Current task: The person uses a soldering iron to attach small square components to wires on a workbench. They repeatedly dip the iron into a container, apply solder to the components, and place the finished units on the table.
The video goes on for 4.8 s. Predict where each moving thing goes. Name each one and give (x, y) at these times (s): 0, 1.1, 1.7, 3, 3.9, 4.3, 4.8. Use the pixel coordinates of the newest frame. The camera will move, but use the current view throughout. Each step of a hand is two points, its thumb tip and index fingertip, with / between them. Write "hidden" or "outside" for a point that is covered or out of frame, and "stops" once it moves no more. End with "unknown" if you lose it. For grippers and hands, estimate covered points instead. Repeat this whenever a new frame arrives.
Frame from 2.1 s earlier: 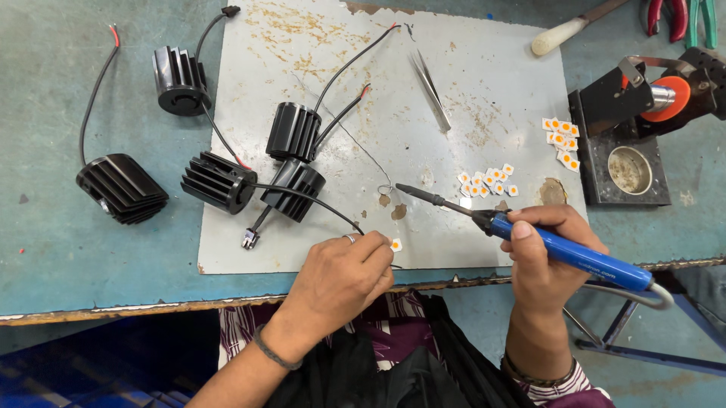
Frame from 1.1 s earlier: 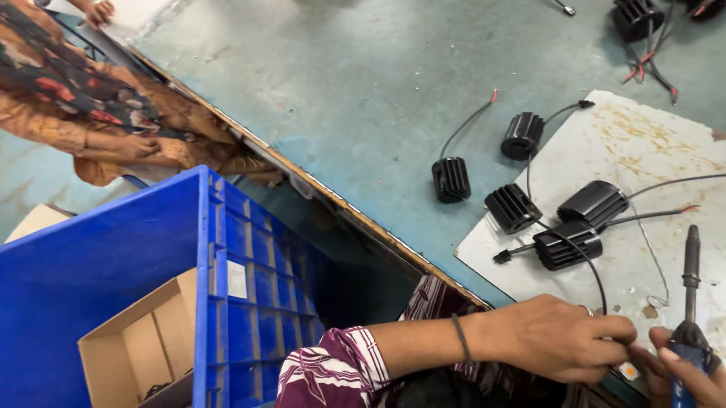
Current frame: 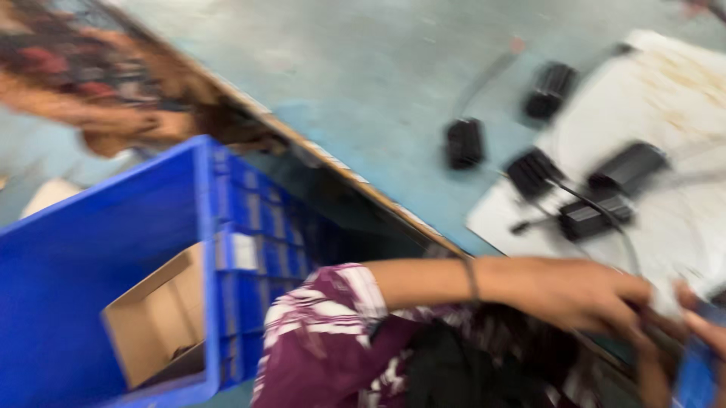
blue soldering iron: (698, 357) (672, 313) (678, 332) (686, 317) (723, 343) outside outside
white and orange square LED chip: hidden hidden (609, 330) (623, 328) (619, 325) (607, 322) (600, 317)
left hand: (619, 335)/(644, 340) (593, 341)/(617, 347) (589, 337)/(605, 333) (602, 330)/(609, 322) (600, 329)/(614, 323) (592, 322)/(599, 318) (584, 318)/(587, 313)
right hand: (654, 349)/(700, 328) (608, 336)/(657, 309) (617, 334)/(671, 324) (630, 331)/(678, 318) (657, 349)/(712, 343) outside outside

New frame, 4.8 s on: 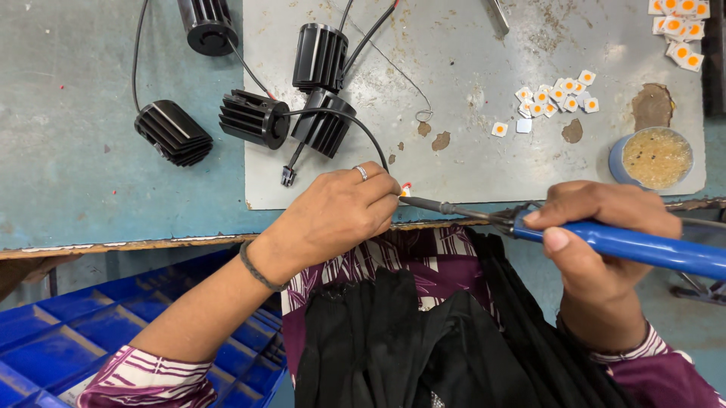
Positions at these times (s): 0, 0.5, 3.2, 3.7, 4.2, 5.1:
blue soldering iron: (556, 229) (562, 224) outside (714, 271) outside (615, 171)
round blue flux container: (651, 159) (651, 159) (651, 159) (651, 159) (687, 181) (519, 191)
black finned heat sink with connector: (323, 122) (323, 122) (323, 122) (323, 122) (316, 69) (336, 112)
white and orange square LED chip: (405, 192) (403, 193) outside outside hidden hidden
left hand: (386, 209)/(383, 204) (386, 208)/(386, 202) outside outside (372, 58)/(363, 23) (471, 200)/(467, 194)
right hand: (549, 228)/(544, 215) (557, 220)/(547, 210) outside (683, 340)/(718, 296) (627, 197)/outside (494, 212)/(577, 201)

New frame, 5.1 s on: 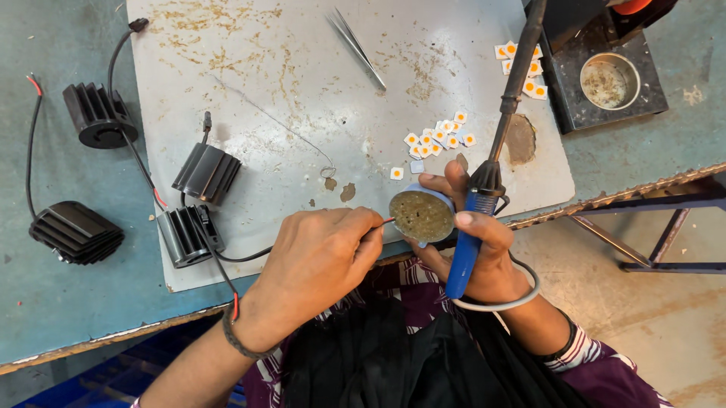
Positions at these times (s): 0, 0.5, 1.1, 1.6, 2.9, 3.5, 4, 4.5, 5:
blue soldering iron: (485, 187) (483, 187) (491, 194) (489, 197) (541, 198) (563, 195) (544, 181) (687, 173) (439, 172)
round blue flux container: (422, 215) (419, 216) (425, 221) (424, 223) (478, 216) (484, 232) (461, 227) (573, 190) (551, 188)
black finned heat sink with cable: (188, 235) (188, 235) (188, 235) (188, 235) (188, 235) (188, 235) (220, 243) (207, 254) (190, 265)
white and orange square LED chip: (397, 173) (397, 173) (397, 173) (397, 173) (397, 173) (397, 173) (397, 173) (397, 173) (402, 196)
left hand: (377, 232)/(373, 226) (379, 229)/(376, 224) (378, 241)/(371, 235) (381, 240)/(372, 234) (389, 225)/(380, 215) (412, 229)/(408, 219) (408, 227)/(402, 219) (379, 229)/(379, 220) (351, 264)/(348, 256)
right hand: (407, 237)/(457, 219) (404, 240)/(454, 221) (412, 245)/(463, 229) (415, 247)/(461, 231) (459, 245)/(526, 215) (461, 267)/(555, 214) (442, 255)/(525, 206) (533, 205)/(638, 187) (420, 220)/(421, 201)

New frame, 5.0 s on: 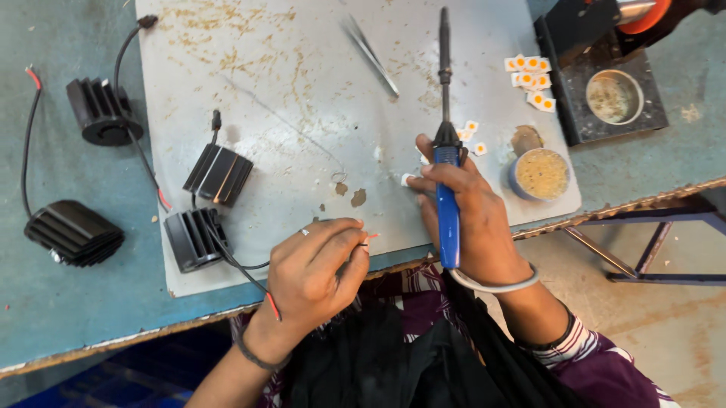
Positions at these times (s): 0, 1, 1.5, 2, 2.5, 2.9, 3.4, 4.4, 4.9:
blue soldering iron: (447, 153) (399, 200) (561, 218) (565, 226) (573, 227) (561, 229) (586, 230) (560, 240) (523, 250)
white and orange square LED chip: (406, 179) (374, 242) (378, 236) stops
left hand: (360, 243)/(358, 233) (354, 262)/(347, 257) (359, 259)/(355, 251) (364, 256)/(358, 253) (364, 255)/(360, 250) (363, 254)/(361, 248) (363, 254)/(364, 245) (355, 252)/(353, 246) (358, 253)/(353, 251)
right hand: (423, 202)/(433, 178) (380, 247)/(388, 222) (596, 252)/(595, 213) (591, 224)/(578, 220) (597, 225)/(587, 223) (581, 228)/(579, 224) (623, 221)/(607, 223) (603, 227)/(591, 238) (541, 241)/(536, 244)

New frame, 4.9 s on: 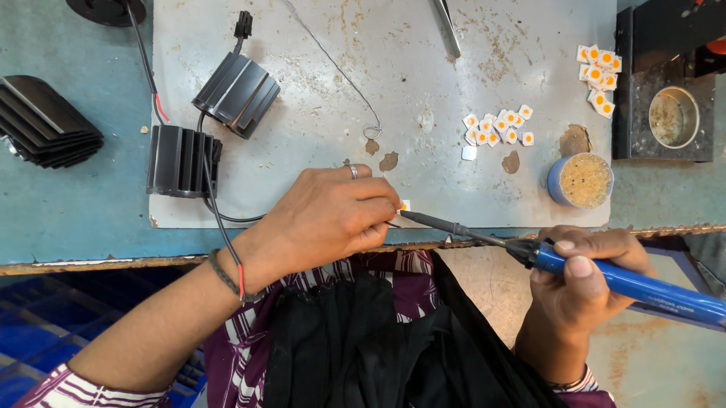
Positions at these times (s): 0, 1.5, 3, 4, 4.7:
blue soldering iron: (556, 261) (554, 264) (561, 263) (576, 266) (572, 260)
right hand: (583, 258)/(568, 257) (579, 265)/(571, 257) (588, 266)/(581, 256) (619, 267)/(611, 269) (608, 262)/(598, 261)

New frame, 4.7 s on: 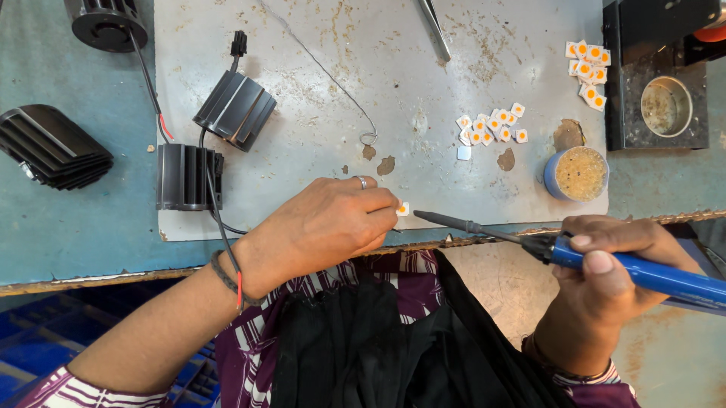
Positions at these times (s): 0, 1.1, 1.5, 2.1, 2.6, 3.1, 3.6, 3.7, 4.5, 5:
blue soldering iron: (567, 252) (436, 176) (458, 176) (428, 171) (432, 160) (433, 162) (428, 160) (428, 158) (434, 161) (564, 219)
white and orange square LED chip: (403, 209) (400, 205) (401, 207) (393, 208) (386, 209) (384, 208) (383, 208) (384, 206) stops
left hand: (381, 234)/(384, 220) (375, 218)/(382, 208) (376, 215)/(380, 206) (371, 226)/(374, 220) (370, 230)/(375, 221) (371, 228)/(373, 220) (373, 229)/(370, 222) (371, 226)/(368, 222) (366, 219)/(365, 214) (365, 219)/(366, 215)
right hand: (601, 251)/(594, 251) (402, 220)/(426, 202) (416, 215)/(446, 200) (389, 216)/(412, 197) (392, 213)/(418, 185) (391, 211)/(419, 185) (391, 207)/(417, 179) (390, 205)/(416, 177) (400, 207)/(425, 185) (587, 258)/(605, 215)

